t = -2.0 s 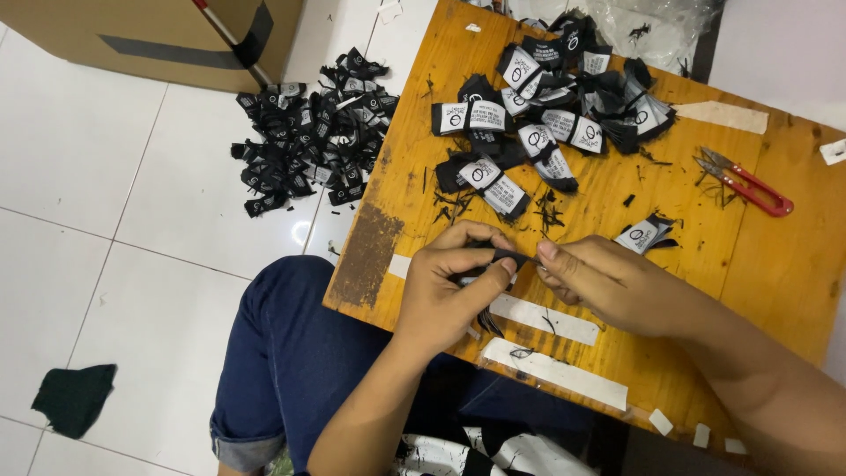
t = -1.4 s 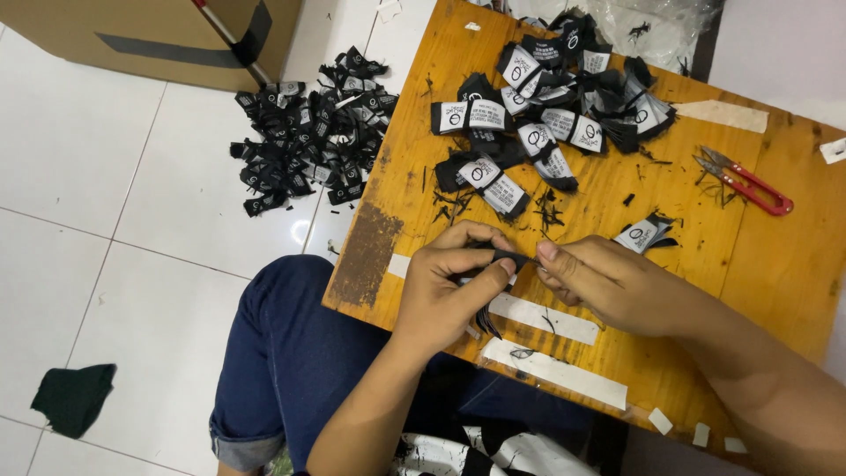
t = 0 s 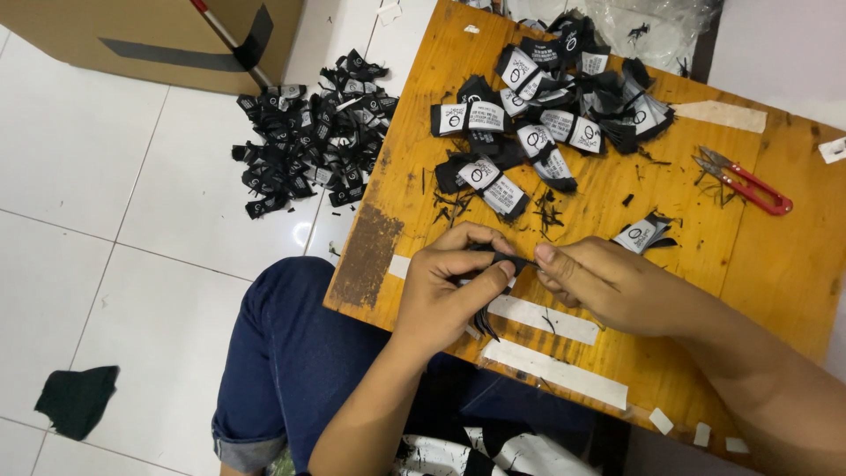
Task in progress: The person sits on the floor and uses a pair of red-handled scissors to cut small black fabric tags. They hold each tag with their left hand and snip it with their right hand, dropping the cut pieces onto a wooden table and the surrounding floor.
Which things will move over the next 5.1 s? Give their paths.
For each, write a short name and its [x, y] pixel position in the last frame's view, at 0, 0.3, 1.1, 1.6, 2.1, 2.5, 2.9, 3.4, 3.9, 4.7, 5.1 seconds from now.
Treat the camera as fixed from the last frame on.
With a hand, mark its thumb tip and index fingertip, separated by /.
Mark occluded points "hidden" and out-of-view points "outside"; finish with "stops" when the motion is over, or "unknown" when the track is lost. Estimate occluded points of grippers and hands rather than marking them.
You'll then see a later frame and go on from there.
black thread snips: [537, 264] [537, 264] [535, 269] [534, 271] [594, 230] [587, 274] [594, 247] [594, 239] [585, 236] [589, 232] [598, 223]
bunch of black fabric tags: [494, 276] [494, 276] [500, 276] [501, 277] [507, 270] [507, 269] [512, 268] [522, 274] [508, 277] [504, 275] [499, 273]
left hand: [511, 267]/[520, 272] [512, 267]/[520, 271] [521, 276]/[528, 278] [523, 280]/[527, 276] [524, 275]/[529, 256] [500, 254]/[515, 217] [508, 256]/[498, 204] [503, 248]/[517, 245] [527, 281]/[525, 259] [522, 274]/[517, 265] [511, 265]/[506, 256]
right hand: [537, 252]/[578, 297] [535, 249]/[580, 294] [533, 254]/[576, 304] [539, 243]/[578, 307] [538, 262]/[535, 240] [530, 281]/[523, 276] [530, 274]/[532, 248] [538, 264]/[535, 249] [529, 265]/[530, 240] [533, 258]/[531, 243] [539, 242]/[533, 226]

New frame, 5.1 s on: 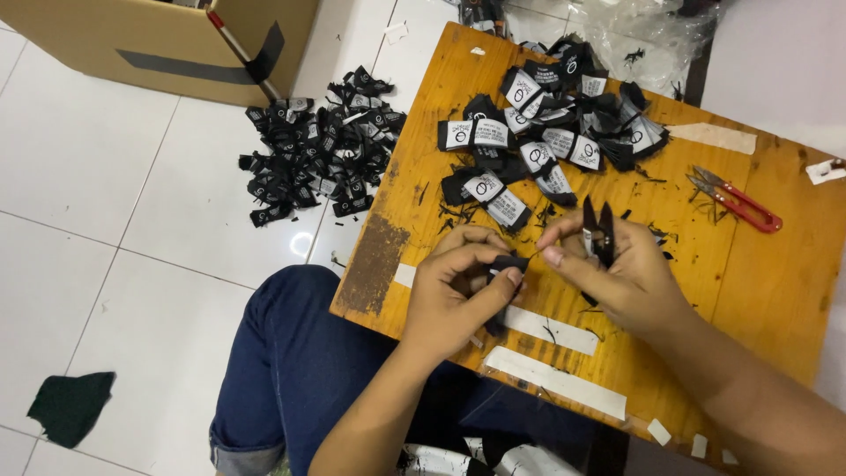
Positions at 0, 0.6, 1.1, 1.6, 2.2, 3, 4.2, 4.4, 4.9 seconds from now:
black thread snips: [599, 234] [537, 261] [537, 261] [538, 261] [538, 259] [540, 255] [584, 284] [585, 279] [589, 253]
left hand: [516, 273]/[511, 264] [507, 267]/[506, 254] [512, 269]/[511, 254] [519, 273]/[518, 255] [518, 271]/[518, 255] [518, 270]/[517, 254] [502, 267]/[517, 229] [511, 269]/[517, 225] [533, 286]/[527, 229]
right hand: [543, 252]/[537, 237] [544, 237]/[577, 307] [546, 234]/[577, 307] [547, 231]/[579, 304] [547, 231]/[582, 304] [552, 228]/[585, 301] [525, 295]/[515, 289] [526, 298]/[522, 291] [536, 276]/[538, 261]

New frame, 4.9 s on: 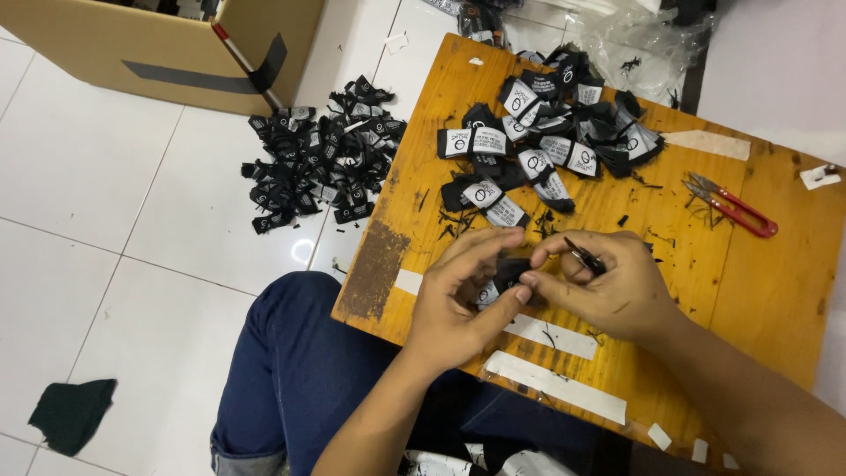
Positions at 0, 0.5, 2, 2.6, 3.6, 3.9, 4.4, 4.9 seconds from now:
black thread snips: [586, 258] [596, 259] [589, 261] [585, 253] [646, 212] [633, 218] [564, 250] [549, 262]
left hand: [531, 290]/[524, 235] [517, 279]/[500, 260] [520, 285]/[517, 267] [529, 295]/[524, 273] [527, 289]/[525, 277] [523, 285]/[523, 274] [507, 273]/[501, 261] [517, 277]/[510, 265]
right hand: [534, 281]/[536, 265] [540, 262]/[536, 251] [537, 286]/[533, 269] [537, 275]/[534, 269] [599, 217]/[596, 243] [592, 223]/[586, 252] [570, 224]/[587, 293] [558, 236]/[593, 297]

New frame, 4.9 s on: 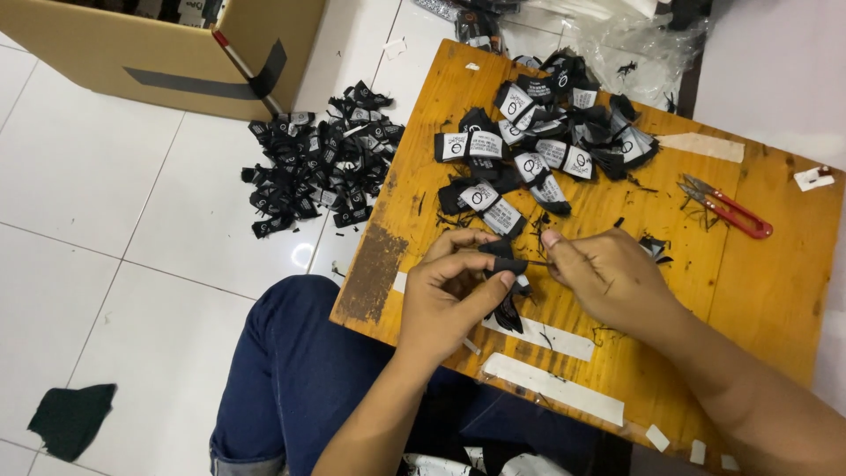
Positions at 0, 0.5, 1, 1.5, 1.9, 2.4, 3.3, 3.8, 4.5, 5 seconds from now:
black thread snips: [545, 263] [544, 265] [545, 262] [586, 271] [588, 277] [589, 248] [593, 246] [599, 228] [589, 252] [599, 252]
left hand: [513, 278]/[506, 267] [516, 281]/[509, 267] [515, 283]/[509, 268] [503, 275]/[506, 259] [510, 276]/[505, 242] [503, 269]/[504, 242] [526, 294]/[523, 265] [517, 283]/[518, 269] [520, 286]/[519, 266] [524, 291]/[522, 279]
right hand: [554, 238]/[589, 298] [553, 235]/[591, 299] [557, 234]/[588, 299] [528, 283]/[520, 273] [534, 283]/[529, 286] [531, 276]/[538, 262] [535, 267]/[536, 255] [565, 241]/[546, 233] [536, 263]/[536, 255] [547, 267]/[548, 256]

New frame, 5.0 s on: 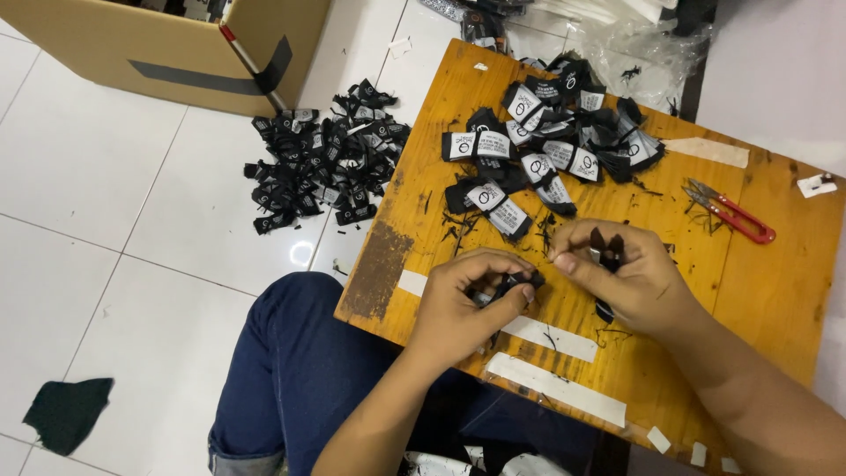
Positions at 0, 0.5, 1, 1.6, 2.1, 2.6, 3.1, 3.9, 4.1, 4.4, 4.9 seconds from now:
black thread snips: [607, 253] [610, 243] [631, 210] [665, 191] [590, 244] [594, 241] [544, 266] [542, 266] [543, 261] [553, 252] [546, 264]
left hand: [532, 290]/[530, 278] [532, 293]/[535, 283] [524, 279]/[529, 276] [522, 277]/[524, 270] [527, 286]/[525, 270] [521, 275]/[518, 261] [519, 272]/[517, 256] [524, 274]/[522, 257] [524, 274]/[522, 258] [515, 271]/[510, 255] [514, 269]/[507, 256]
right hand: [554, 267]/[556, 256] [559, 245]/[559, 239] [591, 214]/[587, 218] [629, 190]/[608, 205] [535, 260]/[530, 244] [610, 204]/[573, 268] [559, 242]/[568, 301] [551, 246]/[575, 306] [556, 243]/[575, 305] [564, 231]/[573, 292] [556, 240]/[581, 307]

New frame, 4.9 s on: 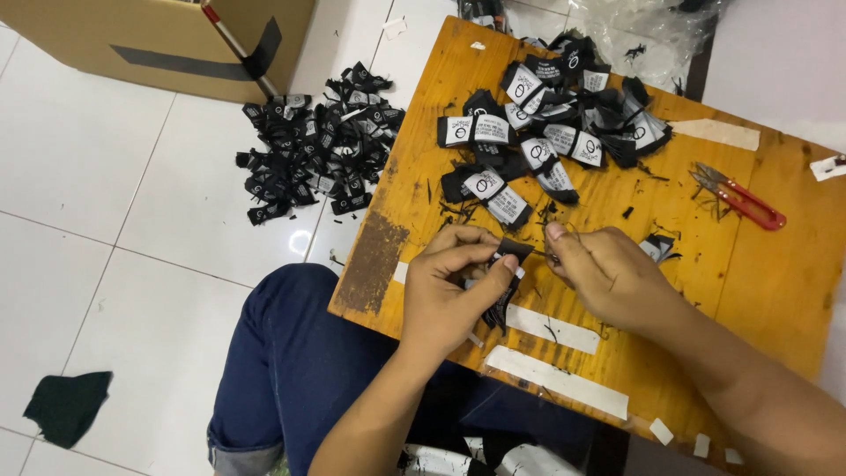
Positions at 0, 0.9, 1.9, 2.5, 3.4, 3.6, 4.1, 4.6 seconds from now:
bunch of black fabric tags: [501, 271] [503, 275] [509, 278] stops
left hand: [513, 261]/[506, 247] [518, 265]/[512, 251] [524, 271]/[518, 254] [527, 273]/[522, 253] [537, 281]/[529, 258] [538, 283]/[530, 259] [537, 282]/[525, 254] [527, 272]/[516, 251]

